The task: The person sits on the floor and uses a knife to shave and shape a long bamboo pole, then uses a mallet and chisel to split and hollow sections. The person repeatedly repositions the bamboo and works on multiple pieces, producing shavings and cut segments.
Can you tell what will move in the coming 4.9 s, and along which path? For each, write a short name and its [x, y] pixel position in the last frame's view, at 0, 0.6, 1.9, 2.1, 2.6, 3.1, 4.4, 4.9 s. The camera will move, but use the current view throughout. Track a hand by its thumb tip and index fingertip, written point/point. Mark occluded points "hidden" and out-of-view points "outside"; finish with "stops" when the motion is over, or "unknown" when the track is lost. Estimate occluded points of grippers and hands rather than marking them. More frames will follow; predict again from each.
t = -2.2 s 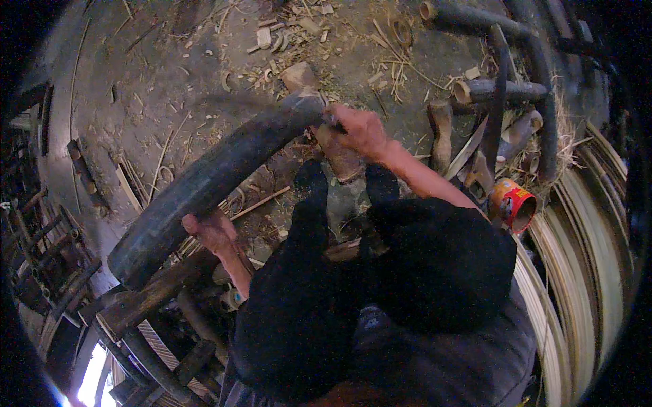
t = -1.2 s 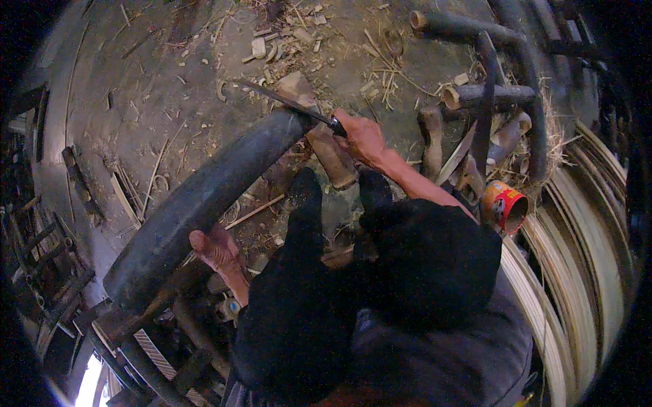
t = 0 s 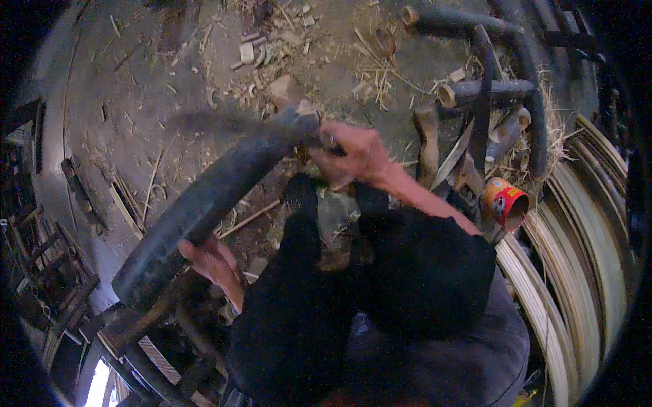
plain dark bamboo pole: [212, 195] [213, 201] [208, 204] [214, 197] [236, 168] [214, 199] [220, 185] [245, 154]
machete with black handle: [250, 127] [328, 99] [238, 148] [310, 93] [240, 181] [297, 105] [347, 93] [355, 93]
left hand: [183, 249]/[183, 222] [191, 247]/[199, 228] [192, 251]/[189, 229] [195, 247]/[193, 225] [189, 245]/[193, 227] [187, 244]/[190, 220] [168, 236]/[176, 208] [214, 185]/[194, 190]
right hand: [325, 152]/[330, 132] [354, 136]/[359, 117] [310, 147]/[307, 129] [343, 129]/[344, 114] [321, 157]/[318, 135] [344, 139]/[345, 121] [361, 130]/[368, 115] [372, 142]/[379, 130]

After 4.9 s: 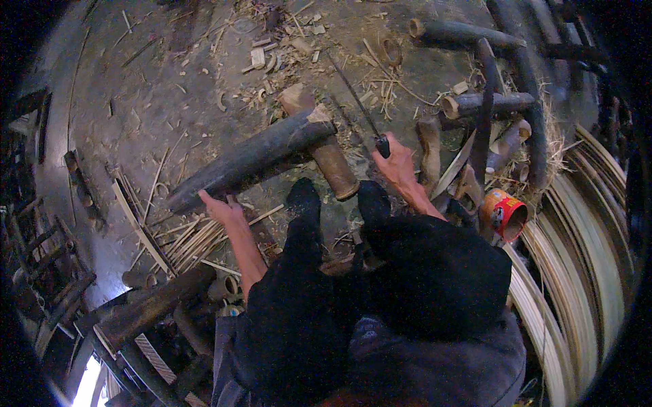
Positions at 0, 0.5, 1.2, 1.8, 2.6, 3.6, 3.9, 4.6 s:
machete with black handle: [360, 104] [281, 126] [311, 114] [306, 108] [328, 104] [279, 125] [310, 105] [313, 109]
left hand: [219, 188]/[198, 192] [268, 166]/[258, 130] [272, 163]/[258, 126] [276, 166]/[262, 129] [284, 164]/[264, 138] [284, 162]/[264, 142] [285, 166]/[264, 135] [283, 167]/[266, 135]
right hand: [374, 151]/[382, 140] [338, 152]/[339, 131] [345, 148]/[347, 127] [342, 140]/[344, 119] [348, 142]/[354, 126] [337, 147]/[342, 127] [347, 140]/[350, 123] [345, 143]/[348, 126]

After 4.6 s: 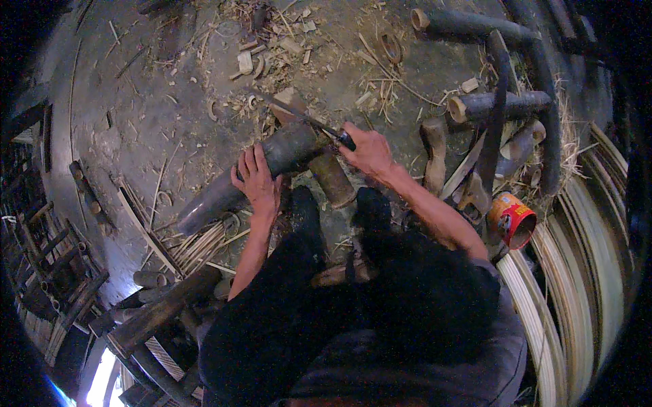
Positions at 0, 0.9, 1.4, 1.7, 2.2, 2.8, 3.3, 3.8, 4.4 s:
machete with black handle: [304, 116] [274, 126] [306, 113] [299, 115] [280, 120] [305, 113] [264, 131] [308, 114] [265, 142]
left hand: [279, 176]/[257, 146] [284, 173]/[258, 151] [275, 181]/[258, 142] [274, 181]/[258, 142] [274, 180]/[257, 144] [269, 181]/[257, 141] [270, 180]/[258, 144] [274, 178]/[259, 146] [265, 182]/[257, 147]
right hand: [340, 151]/[343, 133] [329, 156]/[330, 134] [341, 149]/[347, 131] [337, 151]/[339, 131] [332, 154]/[333, 132] [345, 148]/[350, 134] [326, 156]/[328, 133] [341, 143]/[345, 127] [330, 158]/[333, 136]

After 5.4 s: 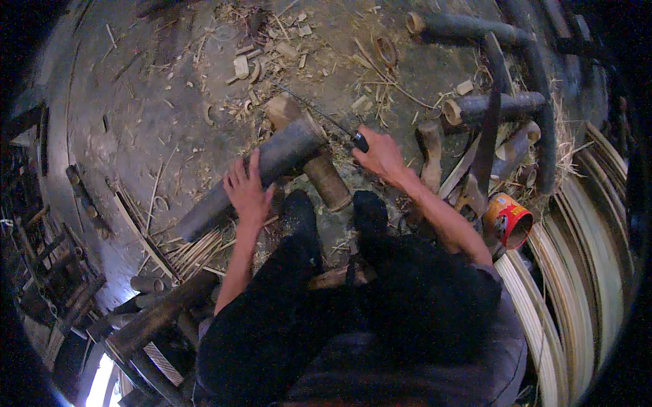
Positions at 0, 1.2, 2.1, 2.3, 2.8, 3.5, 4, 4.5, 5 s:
plain dark bamboo pole: [251, 172] [250, 177] [250, 174] [249, 172] [252, 172] [250, 175] [266, 152] [252, 172] [251, 173]
machete with black handle: [326, 118] [258, 147] [289, 120] [313, 122] [318, 116] [250, 152] [254, 173] [288, 123] [293, 119]
right hand: [356, 149]/[360, 136] [333, 160]/[334, 138] [336, 153]/[340, 131] [338, 149]/[342, 127] [350, 149]/[354, 131] [329, 164]/[330, 137] [334, 171]/[334, 145] [338, 154]/[339, 131] [340, 152]/[343, 128]

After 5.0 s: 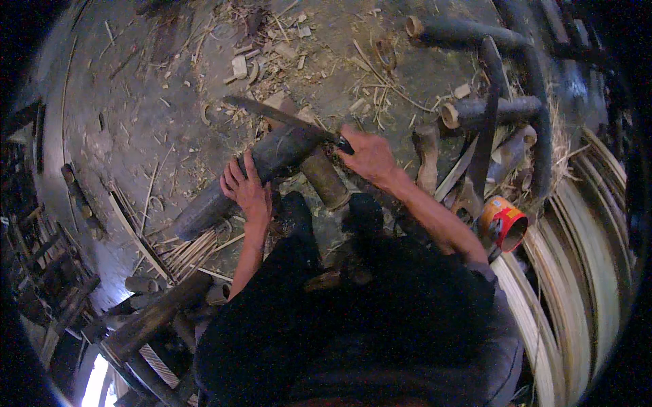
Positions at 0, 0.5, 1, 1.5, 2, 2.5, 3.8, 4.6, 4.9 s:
plain dark bamboo pole: [248, 174] [245, 176] [242, 179] [247, 171] [248, 175] [248, 175] [248, 173] [253, 144] [260, 147]
machete with black handle: [290, 120] [253, 155] [257, 157] [313, 111] [315, 116] [309, 103] [385, 113] stops
left hand: [266, 181]/[247, 153] [263, 183]/[246, 157] [262, 184]/[246, 159] [268, 179]/[249, 151] [268, 179]/[248, 157] [269, 178]/[249, 157] [255, 190]/[238, 157] [240, 176]/[218, 150] [247, 190]/[223, 165]
right hand: [337, 153]/[340, 130] [322, 167]/[323, 140] [329, 159]/[329, 134] [345, 145]/[348, 125] [351, 148]/[353, 128] [351, 145]/[357, 125] [353, 156]/[362, 133] [407, 230]/[412, 214] [441, 242]/[443, 228]

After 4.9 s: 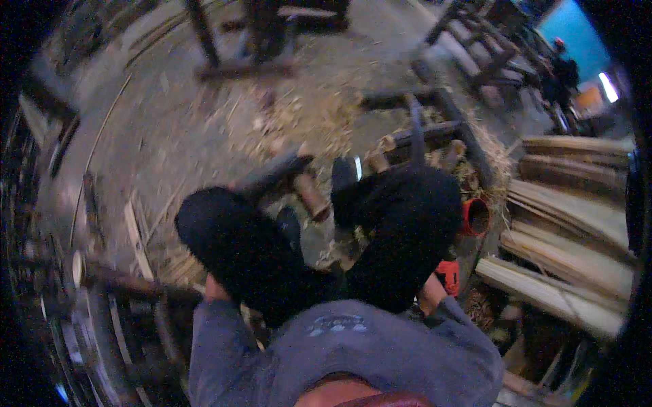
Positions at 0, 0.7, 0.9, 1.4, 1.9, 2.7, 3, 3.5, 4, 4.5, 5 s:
plain dark bamboo pole: [260, 185] [251, 180] [245, 183] [232, 193] hidden hidden hidden [254, 184] stops
hand saw with wooden handle: [417, 137] [417, 137] [417, 137] [415, 165] [437, 135] [432, 132] [432, 132] [432, 132] [432, 132] [432, 132] hidden
bamboo pole with cut holes: [450, 158] [450, 158] [450, 158] [450, 158] [450, 158] [427, 190] [448, 153] outside [173, 89] [220, 154] [225, 173]
left hand: [246, 223]/[231, 196] [236, 217]/[222, 189] [231, 208]/[219, 184] [220, 221]/[207, 199] unknown
right hand: [411, 234]/[410, 227] [401, 254]/[403, 258] [370, 250]/[371, 254] [404, 210]/[417, 206] [406, 155]/[411, 160] [414, 209]/[427, 212] [429, 205]/[453, 197] [333, 78]/[361, 30] [256, 128]/[263, 96] [247, 158]/[226, 131] [256, 165]/[240, 143]

